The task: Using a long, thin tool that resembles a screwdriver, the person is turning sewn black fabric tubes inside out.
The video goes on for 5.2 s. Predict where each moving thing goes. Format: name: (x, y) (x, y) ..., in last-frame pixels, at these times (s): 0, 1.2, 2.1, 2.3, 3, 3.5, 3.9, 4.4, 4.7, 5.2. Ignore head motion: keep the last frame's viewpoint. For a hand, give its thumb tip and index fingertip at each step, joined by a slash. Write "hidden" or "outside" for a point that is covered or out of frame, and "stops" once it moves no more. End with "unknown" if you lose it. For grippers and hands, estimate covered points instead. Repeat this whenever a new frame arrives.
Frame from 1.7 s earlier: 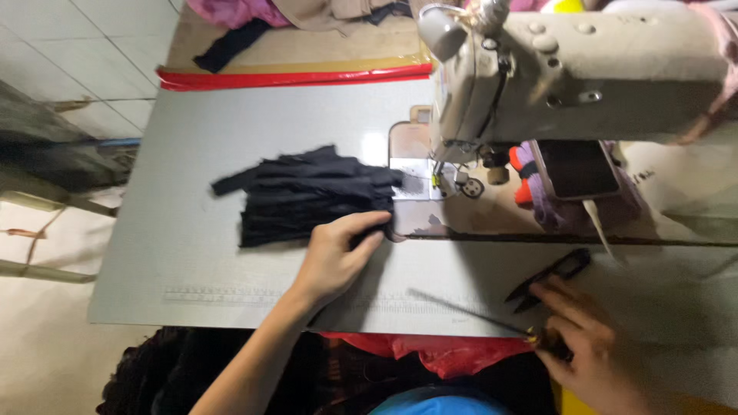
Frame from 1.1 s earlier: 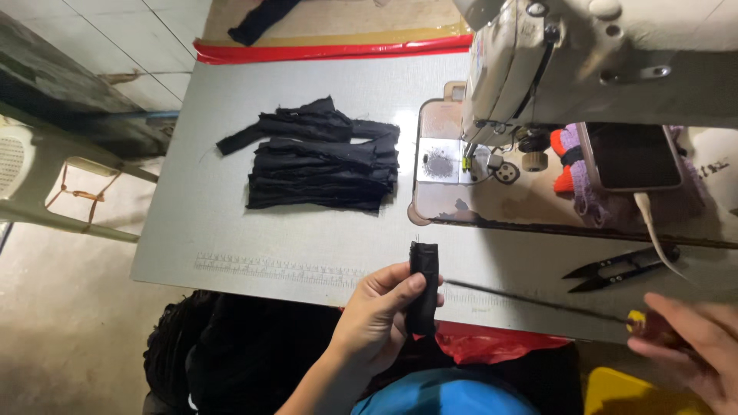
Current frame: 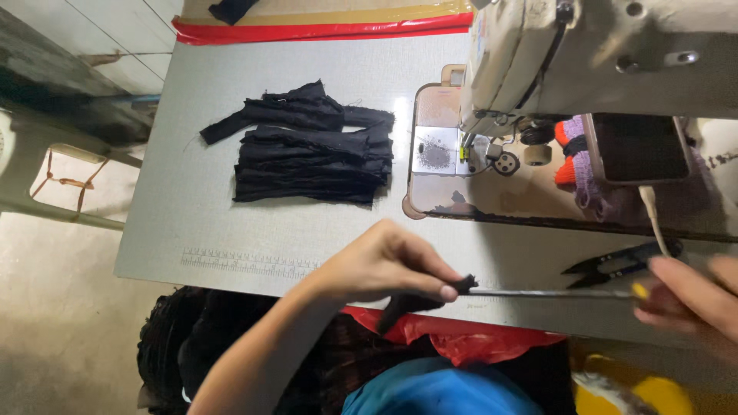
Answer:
long screwdriver with yellow and black handle: (594, 294) (537, 314) (483, 307) (483, 308) (478, 292) (472, 296) (486, 283) (504, 307) (441, 294) (484, 319)
black fabric tube: (421, 300) (434, 228) (405, 216) (408, 206) (460, 245) (441, 223) (471, 244) (368, 222) (375, 248) (430, 133)
left hand: (449, 297)/(459, 281) (428, 240)/(453, 237) (448, 226)/(467, 218) (429, 215)/(458, 238) (481, 278)/(500, 301) (423, 193)/(461, 210) (460, 239)/(496, 258) (368, 221)/(402, 237) (346, 222)/(380, 229) (440, 101)/(452, 113)
right hand: (685, 327)/(646, 283) (563, 345)/(574, 321) (514, 342)/(501, 334) (503, 341)/(489, 334) (496, 334)/(482, 290) (494, 328)/(469, 328) (498, 308)/(475, 330) (468, 352)/(492, 338) (425, 325)/(457, 339) (472, 345)/(510, 363)

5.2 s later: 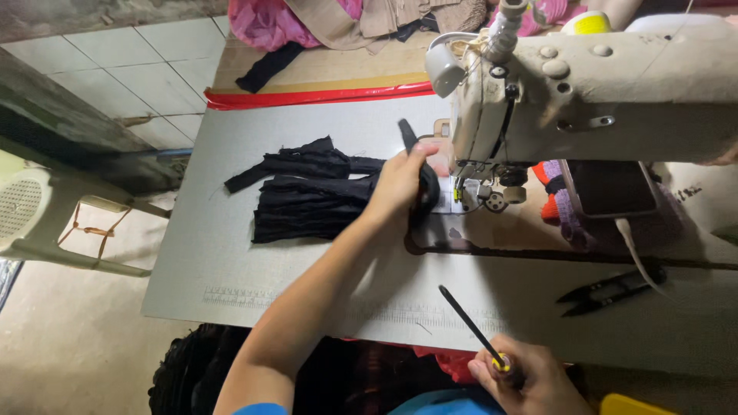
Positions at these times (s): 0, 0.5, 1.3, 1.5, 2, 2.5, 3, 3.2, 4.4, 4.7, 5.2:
long screwdriver with yellow and black handle: (482, 340) (471, 362) (516, 241) (502, 236) (505, 310) (501, 300) (465, 298) (460, 296) (452, 290) (424, 293) (436, 288)
black fabric tube: (423, 173) (449, 186) stops
black fabric tube: hidden (352, 183) (405, 276) (419, 261) (380, 219) (393, 223) (389, 225) (400, 217) (384, 208) (332, 200) (348, 228)
left hand: (429, 147)/(440, 156) (368, 183)/(360, 179) (406, 273)/(404, 237) (439, 309)/(441, 350) (392, 224)/(389, 209) (413, 235)/(407, 231) (382, 210)/(415, 227) (404, 213)/(432, 207) (419, 230)/(441, 257) (344, 194)/(373, 216) (345, 205)/(380, 213)
right hand: (473, 366)/(509, 382) (477, 394)/(501, 397) (466, 297)/(468, 300) (448, 287)/(453, 296) (522, 336)/(517, 319) (527, 333)/(531, 303) (481, 328)/(481, 313) (473, 317)/(455, 326) (467, 300)/(451, 330) (447, 360)/(438, 297) (469, 327)/(453, 311)

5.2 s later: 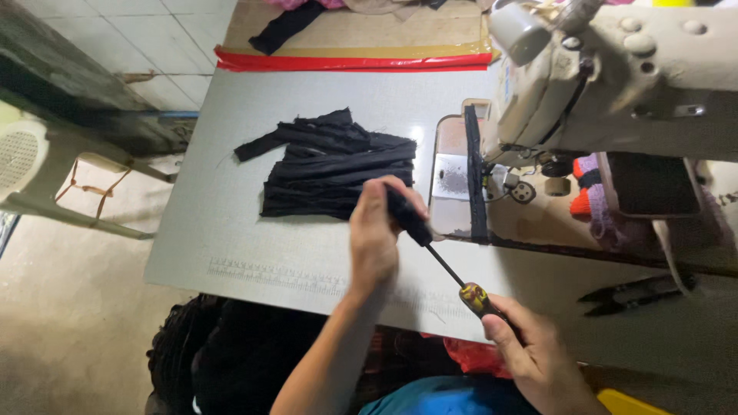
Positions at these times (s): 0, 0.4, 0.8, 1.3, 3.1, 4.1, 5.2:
long screwdriver with yellow and black handle: (455, 278) (451, 284) (463, 290) (475, 287) hidden (535, 201) (486, 299)
black fabric tube: (404, 212) (409, 220) (440, 239) (453, 234) (446, 204) stops
black fabric tube: hidden hidden hidden hidden (377, 109) (420, 259) (364, 213)
left hand: (372, 183)/(408, 194) (392, 186)/(423, 204) (421, 221)/(451, 242) (466, 249)/(489, 272) (375, 112)/(382, 104) (424, 276)/(408, 312) (401, 237)/(407, 220)
right hand: (490, 321)/(472, 302) (485, 324)/(465, 314) (488, 318)/(468, 321) (501, 318)/(480, 320) outside (451, 294)/(484, 292) (501, 327)/(480, 334)

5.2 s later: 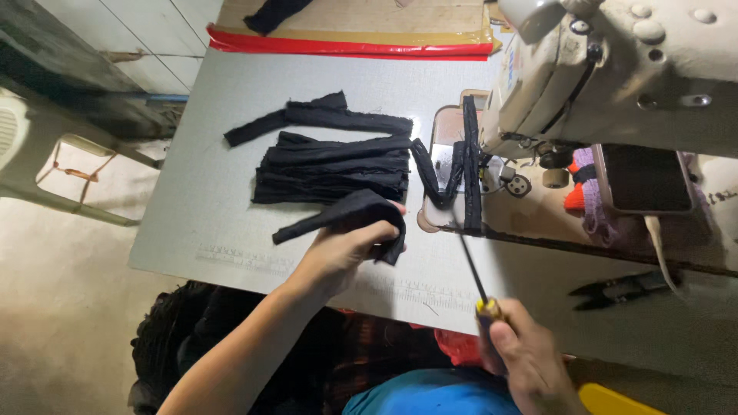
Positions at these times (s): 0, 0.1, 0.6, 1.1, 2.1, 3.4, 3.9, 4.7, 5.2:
long screwdriver with yellow and black handle: (481, 294) (481, 295) (510, 327) (505, 316) (504, 315) (489, 311) (503, 311) (484, 300) (484, 296)
black fabric tube: (360, 205) (358, 199) (395, 231) (407, 224) (406, 224) (429, 225) (417, 221) (433, 212) (426, 194)
left hand: (396, 230)/(404, 213) (394, 222)/(388, 217) (401, 237)/(415, 206) (410, 221)/(417, 193) (413, 221)/(413, 193) (430, 211)/(439, 186) (415, 218)/(403, 188) (425, 195)/(427, 184) (431, 203)/(407, 157)
right hand: (496, 321)/(474, 328) (510, 337)/(493, 318) (545, 363)/(543, 346) (542, 363)/(545, 330) (543, 361)/(548, 333) (520, 350)/(507, 327) (531, 351)/(532, 328) (513, 342)/(486, 337) (508, 339)/(486, 326)

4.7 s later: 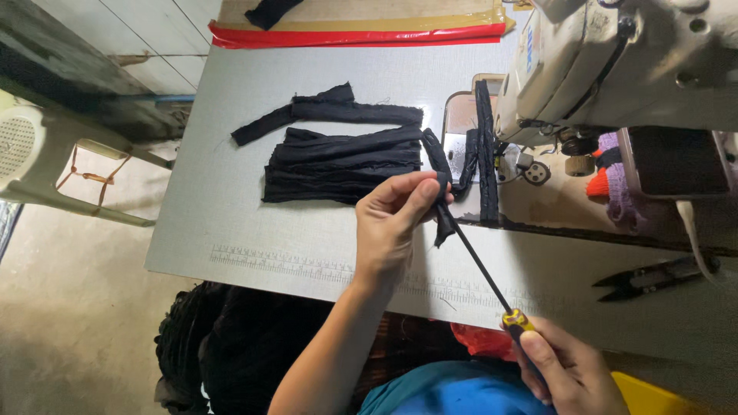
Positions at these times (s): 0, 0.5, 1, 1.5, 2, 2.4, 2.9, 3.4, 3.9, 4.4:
long screwdriver with yellow and black handle: (497, 293) (497, 289) (491, 285) (490, 302) (483, 274) (478, 290) (482, 288) (497, 278) (598, 213) (584, 250)
black fabric tube: (442, 205) (434, 188) (423, 193) (445, 215) (430, 146) (430, 186) (448, 227) (483, 239) (527, 310) (514, 369)
left hand: (433, 188)/(435, 176) (440, 195)/(413, 148) (416, 173)/(388, 188) (414, 183)/(447, 202) (443, 203)/(477, 224) (425, 189)/(455, 215) (421, 166)/(445, 196) (512, 265)/(526, 281) (488, 327)/(490, 340) (482, 388)/(471, 364)
right hand: (528, 336)/(500, 330) (523, 332)/(500, 320) (517, 324)/(497, 314) (513, 339)/(490, 328) (508, 297)/(475, 322) (498, 314)/(482, 342) (505, 313)/(475, 332) (513, 290)/(500, 241) (506, 324)/(539, 305) (501, 365)/(516, 349)

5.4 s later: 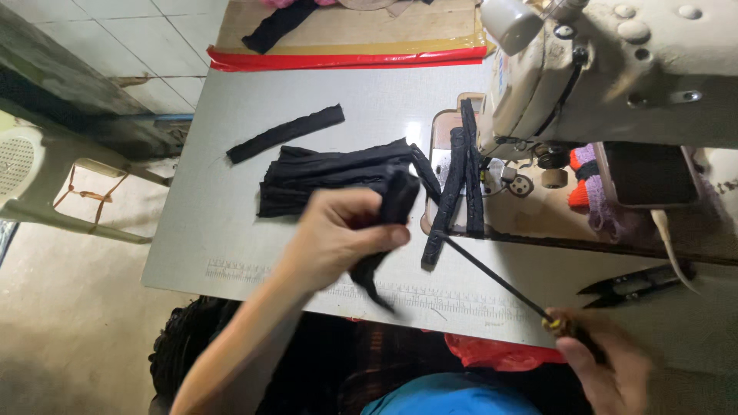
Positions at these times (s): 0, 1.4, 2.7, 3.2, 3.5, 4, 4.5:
long screwdriver with yellow and black handle: (525, 301) (546, 273) (570, 269) (545, 269) (473, 281) (463, 273) (472, 292)
black fabric tube: (386, 225) (401, 262) (415, 251) (444, 204) (410, 221) (420, 171) (430, 203)
left hand: (401, 229)/(393, 226) (415, 238)/(417, 245) (436, 251)/(438, 253) (379, 230)/(378, 259) (384, 180)/(412, 204) (420, 202)/(453, 226) (442, 224)/(481, 264)
right hand: (564, 339)/(556, 317) (584, 304)/(593, 270) (613, 300)/(616, 257) (564, 304)/(565, 283) (496, 311)/(491, 297) (480, 287)/(457, 325) (489, 307)/(471, 334)

